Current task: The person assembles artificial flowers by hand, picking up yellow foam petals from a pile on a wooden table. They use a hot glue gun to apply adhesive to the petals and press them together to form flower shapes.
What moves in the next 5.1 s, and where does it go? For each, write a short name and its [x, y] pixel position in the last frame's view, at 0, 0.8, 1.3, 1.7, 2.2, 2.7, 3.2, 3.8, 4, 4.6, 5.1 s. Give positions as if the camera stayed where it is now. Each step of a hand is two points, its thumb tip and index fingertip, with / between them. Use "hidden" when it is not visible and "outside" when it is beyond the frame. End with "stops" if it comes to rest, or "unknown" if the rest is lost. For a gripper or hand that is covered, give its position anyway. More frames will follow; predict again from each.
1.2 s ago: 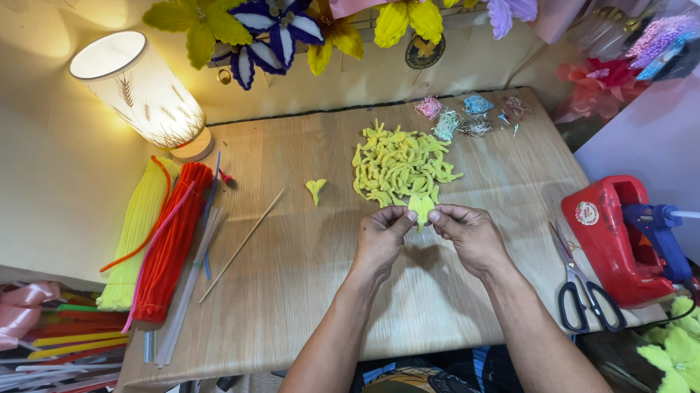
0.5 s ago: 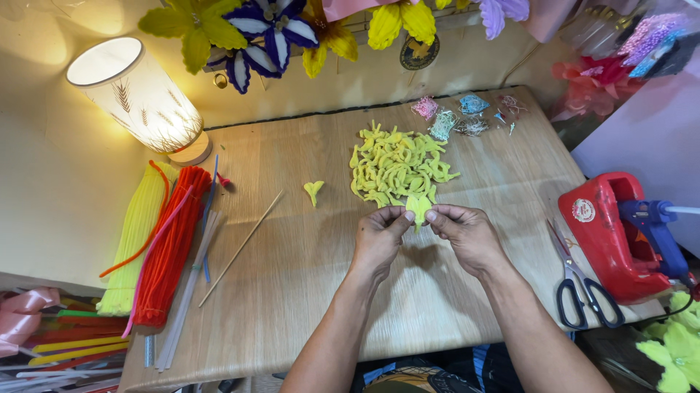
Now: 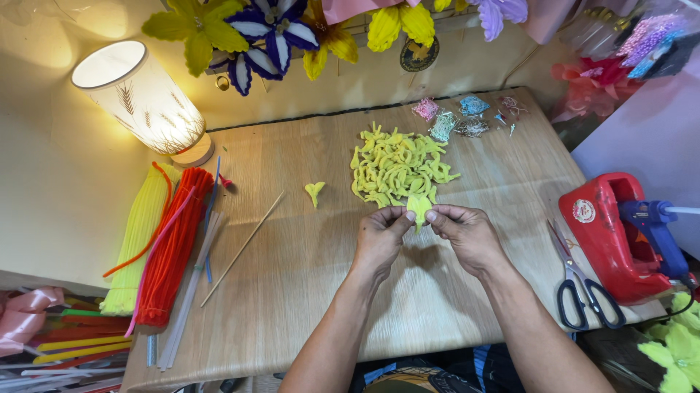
yellow heart-shaped petal pair: [419, 206] [415, 208] [413, 211] [414, 201] [382, 177] [296, 206] [295, 195] stops
single yellow petal: hidden hidden hidden hidden hidden [396, 209] [405, 215] [409, 213] [410, 215] [392, 242] [391, 246]
wooden skewer: [243, 249] [243, 249] [243, 249] [243, 249] [243, 249] [243, 249] [240, 246] [225, 247] stops
left hand: [414, 214]/[416, 213] [412, 213]/[413, 213] [415, 216]/[414, 217] [413, 208]/[412, 208] [378, 190]/[379, 191] [294, 213]/[294, 215] [287, 200]/[288, 203] [292, 219]/[290, 226] [321, 228]/[322, 206] [335, 231]/[334, 220] [321, 207]/[321, 210]
right hand: [429, 213]/[426, 213] [429, 213]/[426, 212] [421, 217]/[419, 216] [421, 210]/[419, 209] [423, 207]/[418, 203] [398, 222]/[396, 210] [414, 222]/[410, 220] [420, 221]/[416, 218] [419, 221]/[416, 218] [402, 247]/[397, 250] [398, 248]/[394, 251]

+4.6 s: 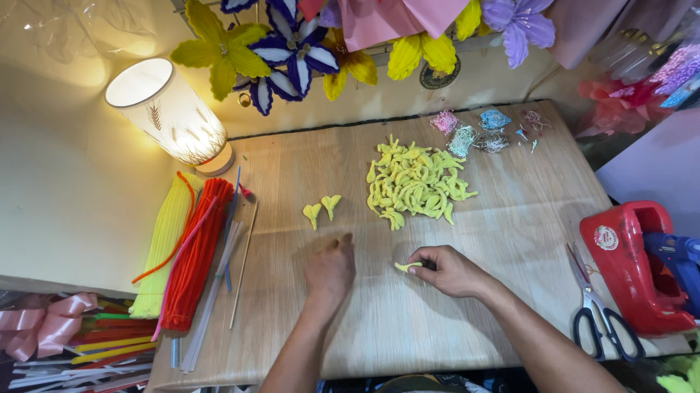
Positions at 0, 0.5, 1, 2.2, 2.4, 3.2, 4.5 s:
single yellow petal: [406, 266] [405, 268] [417, 273] [391, 232] [396, 227] [411, 218] [414, 220]
blue hot glue gun: [673, 253] [673, 253] [673, 253] [677, 258] [675, 259] [495, 248] [488, 241]
left hand: [349, 251]/[349, 239] [336, 225]/[336, 227] [401, 295]/[389, 291] [388, 239]/[390, 236] [392, 231]/[393, 233] [408, 226]/[408, 226] [411, 226]/[415, 226]
right hand: [415, 271]/[411, 274] [411, 271]/[408, 273] [418, 277]/[420, 279] [664, 275]/[676, 296] [653, 272]/[680, 285] [493, 262]/[473, 266] [485, 249]/[474, 275]

